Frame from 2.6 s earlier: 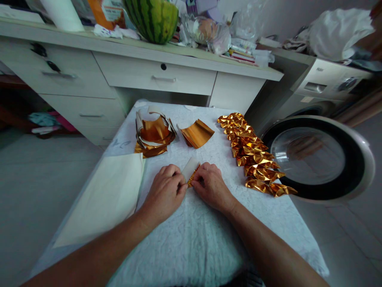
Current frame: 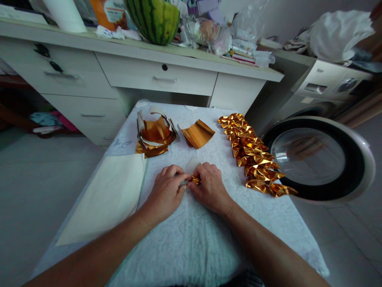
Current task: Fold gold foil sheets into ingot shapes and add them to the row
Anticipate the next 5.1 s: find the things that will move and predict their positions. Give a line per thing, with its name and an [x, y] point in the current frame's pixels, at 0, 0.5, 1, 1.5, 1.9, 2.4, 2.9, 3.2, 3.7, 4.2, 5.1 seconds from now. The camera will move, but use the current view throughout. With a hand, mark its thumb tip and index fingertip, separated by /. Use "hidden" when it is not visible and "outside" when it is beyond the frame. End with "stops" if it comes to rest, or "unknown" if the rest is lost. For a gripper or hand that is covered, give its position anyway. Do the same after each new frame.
gold foil sheet with white backing: [193, 175] [193, 177] [193, 176] [193, 176] [193, 176] [195, 173] [192, 174] [192, 174] [192, 171] [190, 168] [190, 163]
left hand: [184, 185]/[191, 180] [181, 187]/[191, 179] [186, 184]/[191, 179] [185, 186]/[192, 180] [185, 186]/[192, 179] [188, 184]/[193, 181] [186, 183]/[187, 168] [187, 183]/[186, 166] [188, 182]/[185, 169] [181, 170]/[172, 163] [184, 174]/[183, 159]
right hand: [190, 183]/[195, 179] [191, 182]/[195, 176] [193, 182]/[194, 174] [200, 181]/[192, 169] [204, 182]/[193, 167] [206, 165]/[204, 163] [199, 169]/[201, 164] [200, 169]/[200, 164] [200, 168]/[198, 165] [197, 173]/[201, 169] [196, 170]/[200, 167]

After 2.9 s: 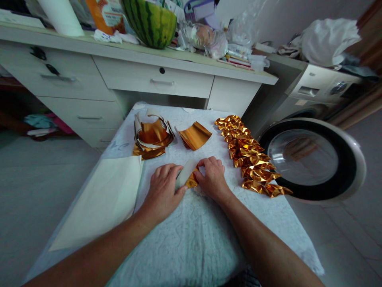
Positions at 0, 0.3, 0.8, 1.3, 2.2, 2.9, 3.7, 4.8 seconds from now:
gold foil sheet with white backing: [189, 176] [189, 176] [188, 173] [186, 170] [186, 164] [184, 173] [183, 179] [183, 178]
left hand: [183, 185]/[184, 170] [184, 185]/[183, 168] [185, 183]/[182, 171] [178, 172]/[168, 165] [181, 176]/[180, 161] [177, 175]/[180, 160] [177, 180]/[185, 171] [177, 189]/[179, 191]
right hand: [196, 171]/[198, 166] [197, 171]/[197, 166] [197, 170]/[195, 167] [194, 174]/[198, 170] [192, 172]/[197, 169] [204, 186]/[189, 169] [188, 194]/[185, 196] [185, 187]/[186, 189]

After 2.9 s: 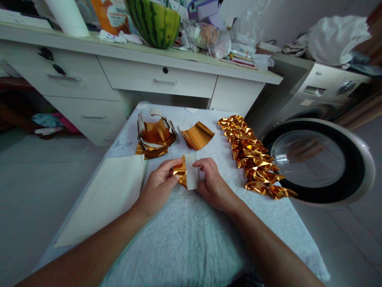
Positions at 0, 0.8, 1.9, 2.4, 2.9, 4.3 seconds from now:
left hand: [179, 175]/[183, 160] [179, 180]/[188, 171] [179, 189]/[182, 190] stops
right hand: [206, 186]/[192, 169] [191, 194]/[187, 196] [187, 187]/[188, 189] [189, 187]/[188, 189] [189, 187]/[188, 187] [189, 187]/[189, 176]

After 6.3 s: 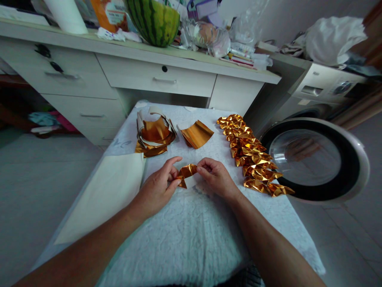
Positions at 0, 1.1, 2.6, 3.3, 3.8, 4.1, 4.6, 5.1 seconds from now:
left hand: [178, 180]/[182, 160] [176, 176]/[181, 174] [184, 188]/[186, 181] [184, 189]/[187, 183] [182, 184]/[184, 188] [182, 192]/[182, 191] [184, 187]/[184, 190] [183, 185]/[183, 189]
right hand: [197, 169]/[197, 173] [200, 186]/[191, 183] [195, 194]/[189, 182] [192, 190]/[188, 186] [195, 189]/[190, 184] [193, 187]/[190, 189] [194, 184]/[189, 180] [198, 180]/[190, 178]

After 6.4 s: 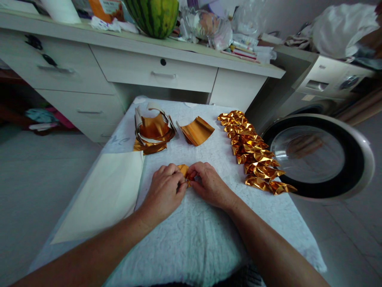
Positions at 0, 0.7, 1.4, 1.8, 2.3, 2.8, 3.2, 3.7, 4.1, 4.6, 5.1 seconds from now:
left hand: [183, 182]/[183, 187] [183, 183]/[184, 185] [178, 186]/[184, 184] [179, 186]/[184, 184] [180, 189]/[184, 183] [183, 187]/[185, 185] [170, 173]/[176, 168] [172, 175]/[176, 176] [172, 175]/[177, 175] [175, 173]/[180, 176] [178, 180]/[182, 177]
right hand: [194, 182]/[189, 177] [194, 183]/[188, 178] [192, 183]/[185, 168] [199, 185]/[185, 168] [195, 189]/[191, 182] [188, 187]/[188, 186] [189, 186]/[191, 188] [188, 187]/[190, 188] [187, 187]/[189, 190] [191, 182]/[190, 184] [202, 178]/[201, 181]

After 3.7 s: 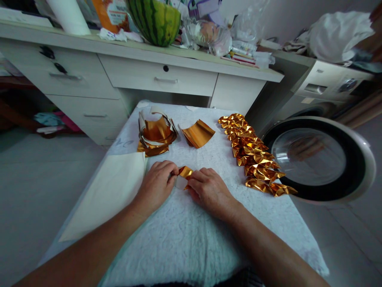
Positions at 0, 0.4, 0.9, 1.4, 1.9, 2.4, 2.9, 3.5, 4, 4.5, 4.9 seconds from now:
left hand: [173, 176]/[178, 178] [174, 176]/[178, 177] [177, 175]/[181, 177] [180, 182]/[184, 179] [181, 179]/[184, 181] [181, 182]/[183, 184] [181, 182]/[187, 177] [182, 179]/[184, 182] [181, 183]/[181, 186] [182, 179]/[179, 184] [182, 179]/[177, 183]
right hand: [189, 188]/[191, 189] [188, 188]/[191, 191] [193, 183]/[191, 185] [203, 179]/[202, 182] [200, 185]/[198, 183] [200, 182]/[199, 186] [201, 182]/[197, 185] [200, 182]/[195, 183] [198, 181]/[194, 185] [197, 179]/[197, 182] [198, 178]/[200, 182]

